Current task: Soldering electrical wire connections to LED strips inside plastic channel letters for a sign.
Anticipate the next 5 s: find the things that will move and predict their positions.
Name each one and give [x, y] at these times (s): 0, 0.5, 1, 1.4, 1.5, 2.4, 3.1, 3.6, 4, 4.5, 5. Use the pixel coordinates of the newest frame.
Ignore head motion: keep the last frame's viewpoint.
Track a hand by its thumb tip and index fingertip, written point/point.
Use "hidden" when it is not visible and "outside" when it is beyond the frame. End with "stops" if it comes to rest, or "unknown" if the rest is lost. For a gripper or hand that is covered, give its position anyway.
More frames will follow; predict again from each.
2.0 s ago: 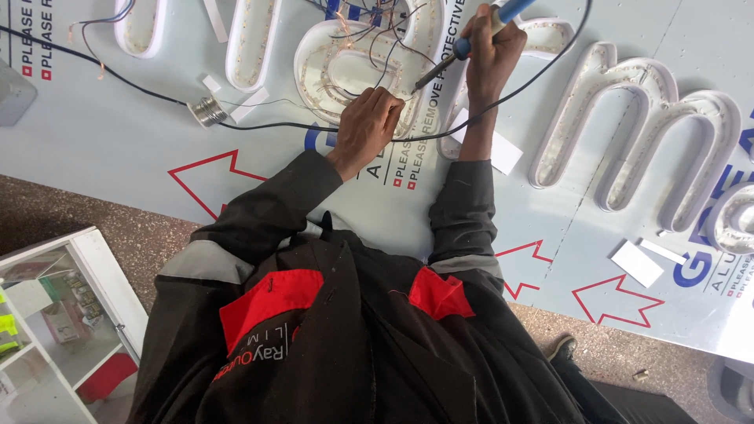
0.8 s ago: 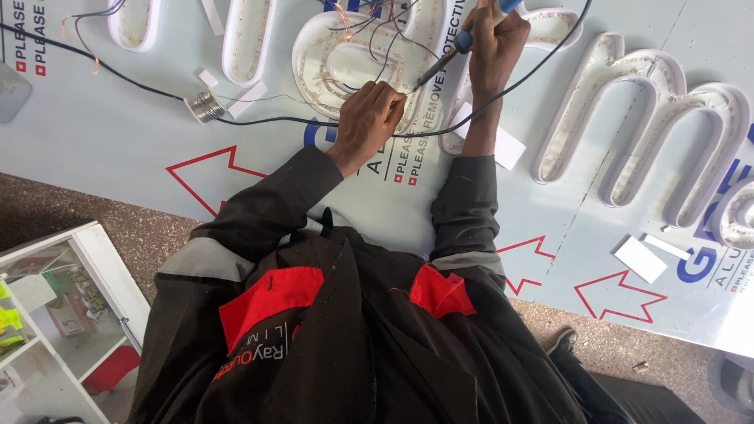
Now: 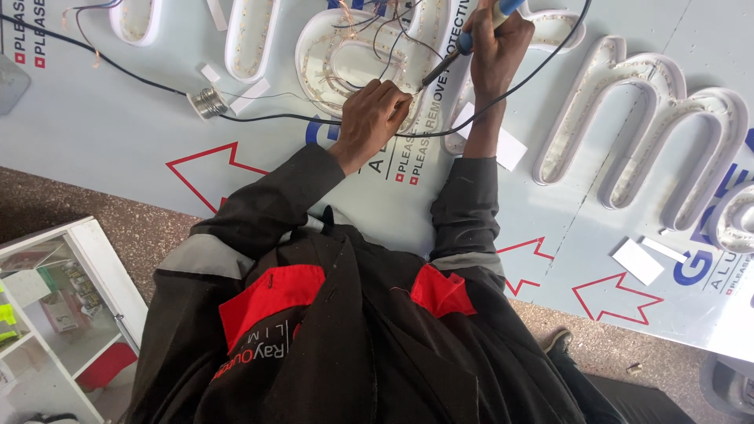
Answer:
blue-handled soldering iron: [474, 35] [469, 34] [468, 34] [478, 36] [479, 35] [473, 37] [472, 36] [474, 38] [478, 35] [533, 30] [533, 30]
left hand: [407, 100]/[403, 101] [408, 100]/[404, 102] [404, 99]/[398, 104] [406, 99]/[400, 105] [406, 99]/[400, 105] [407, 101]/[400, 105] [405, 100]/[398, 106] [410, 102]/[399, 106] [407, 101]/[398, 107] [338, 136]/[346, 127] [250, 88]/[245, 71]
right hand: [481, 6]/[465, 33] [473, 6]/[461, 33] outside/[461, 32] [486, 3]/[470, 34] [490, 3]/[472, 34] [482, 8]/[466, 36] [483, 6]/[463, 35] [484, 11]/[465, 38] [491, 9]/[472, 32] [566, 12]/[543, 24] [570, 14]/[547, 23]

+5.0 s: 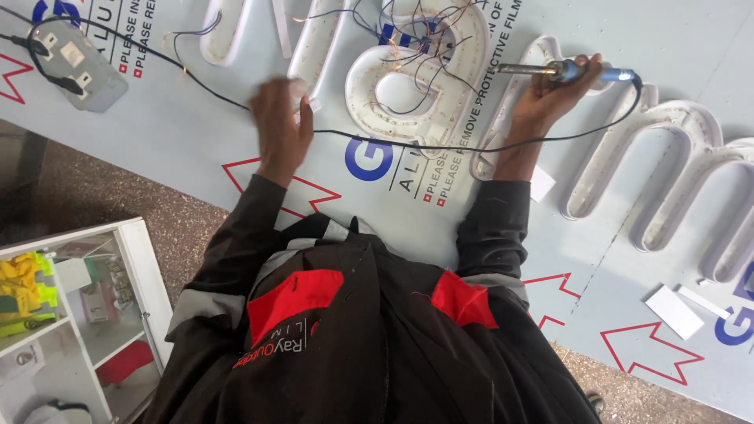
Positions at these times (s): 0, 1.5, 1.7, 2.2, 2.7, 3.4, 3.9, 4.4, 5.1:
blue-handled soldering iron: [565, 71] [565, 69] [565, 71] [570, 73] [550, 73] [524, 80] stops
left hand: [303, 104]/[302, 89] outside outside outside [406, 116]/[409, 115] [439, 128]/[429, 139] stops
right hand: [602, 58]/[579, 65] [596, 55]/[571, 63] [596, 55]/[569, 63] [601, 58]/[575, 66] [581, 52]/[555, 68] [537, 56]/[515, 77] stops

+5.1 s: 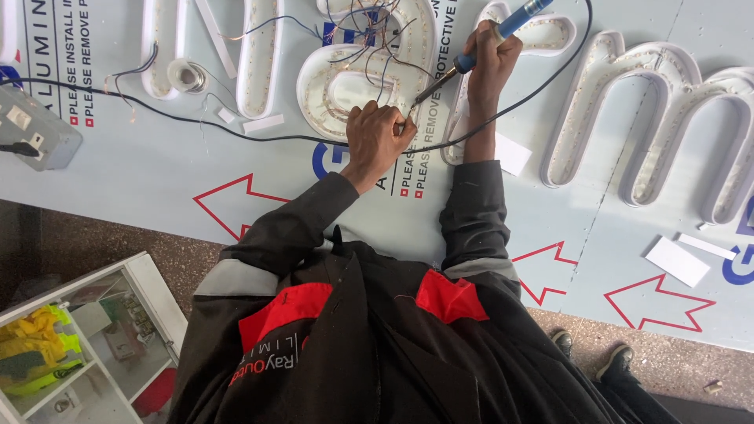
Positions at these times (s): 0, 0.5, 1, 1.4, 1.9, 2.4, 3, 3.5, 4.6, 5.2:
blue-handled soldering iron: [474, 57] [473, 57] [476, 56] [473, 55] [473, 56] [476, 54] [494, 48] [492, 49] [509, 45] [503, 37]
left hand: [409, 119]/[397, 133] [409, 118]/[397, 131] [409, 117]/[397, 131] [410, 118]/[397, 130] [409, 117]/[397, 130] [408, 117]/[396, 130] [407, 117]/[396, 131] [406, 119]/[395, 132] [385, 77]/[379, 71] outside
right hand: [486, 25]/[467, 53] [485, 27]/[468, 53] [489, 24]/[470, 53] [485, 28]/[470, 53] [485, 26]/[469, 52] [491, 22]/[472, 52] [517, 21]/[500, 39] [518, 20]/[497, 45] [539, 20]/[511, 42] [533, 15]/[505, 35]

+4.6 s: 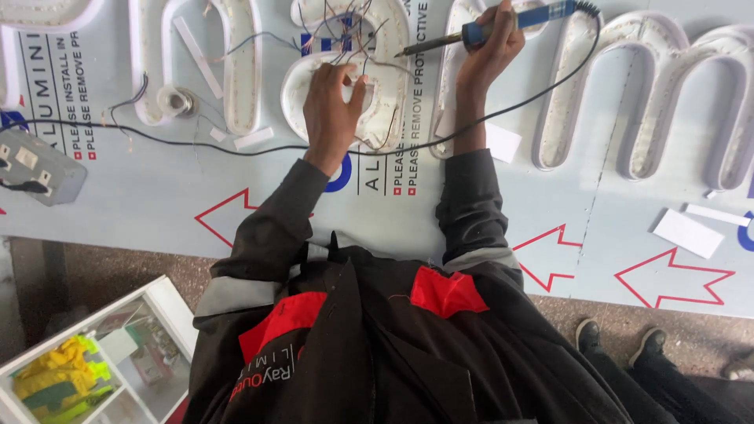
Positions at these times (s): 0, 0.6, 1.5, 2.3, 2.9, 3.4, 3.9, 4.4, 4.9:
blue-handled soldering iron: [481, 33] [474, 27] [454, 51] [436, 55] stops
left hand: [364, 80]/[358, 75] [226, 18]/[235, 7] [399, 131]/[396, 130] [399, 127]/[394, 131] stops
right hand: [507, 5]/[484, 30] [499, 1]/[477, 24] [455, 18]/[447, 55] [427, 28]/[426, 60] [430, 28]/[426, 58] stops

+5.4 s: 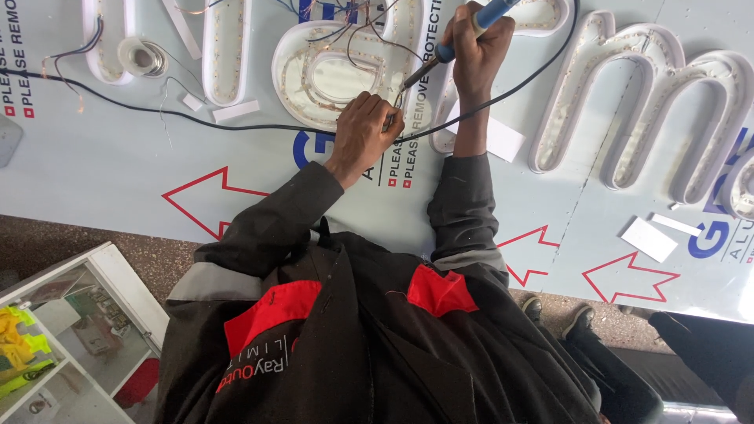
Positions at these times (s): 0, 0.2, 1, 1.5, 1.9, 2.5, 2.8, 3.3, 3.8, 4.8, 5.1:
blue-handled soldering iron: [455, 44] [452, 44] [460, 41] [461, 41] [463, 39] [476, 31] [470, 34] [481, 77] [486, 100] [455, 112] [449, 113]
left hand: [399, 111]/[391, 118] [398, 111]/[390, 118] [397, 110]/[390, 118] [396, 109]/[390, 117] [398, 110]/[389, 117] [397, 115]/[390, 126] [390, 136]/[396, 122] [367, 140]/[385, 122] [363, 153]/[369, 142] [98, 144]/[72, 151] [60, 102]/outside
right hand: [460, 8]/[445, 43] [456, 10]/[441, 43] [473, 6]/[457, 42] [473, 6]/[453, 37] [477, 4]/[458, 38] [486, 2]/[472, 35] outside/[470, 32] [522, 55]/[495, 67] [529, 89]/[503, 90] [483, 116]/[467, 104] [476, 124]/[468, 110]

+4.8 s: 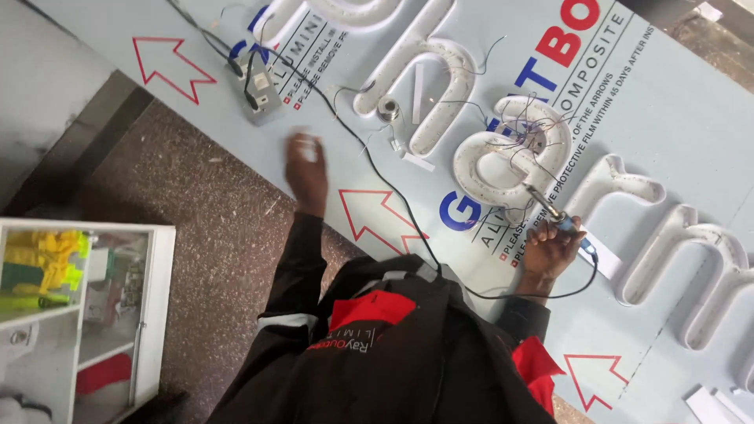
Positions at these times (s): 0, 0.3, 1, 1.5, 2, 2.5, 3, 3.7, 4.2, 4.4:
blue-handled soldering iron: [564, 223] [557, 223] [544, 239] [511, 254] [397, 218] [343, 184] [323, 124] [246, 36] [220, 16] [202, 7]
left hand: [319, 137]/[303, 133] [301, 108]/[233, 108] [286, 110]/[245, 116] [327, 159]/[315, 146] [361, 218]/[352, 197] [338, 230]/[337, 230] [274, 143]/[274, 147] outside outside outside
right hand: [585, 233]/[578, 219] [575, 239]/[575, 225] [567, 241]/[557, 233] [535, 255]/[523, 259] [417, 223]/[407, 213] [359, 189]/[352, 178] [345, 135]/[330, 132] [266, 61]/[245, 30] [231, 41]/[221, 11] [215, 22]/outside

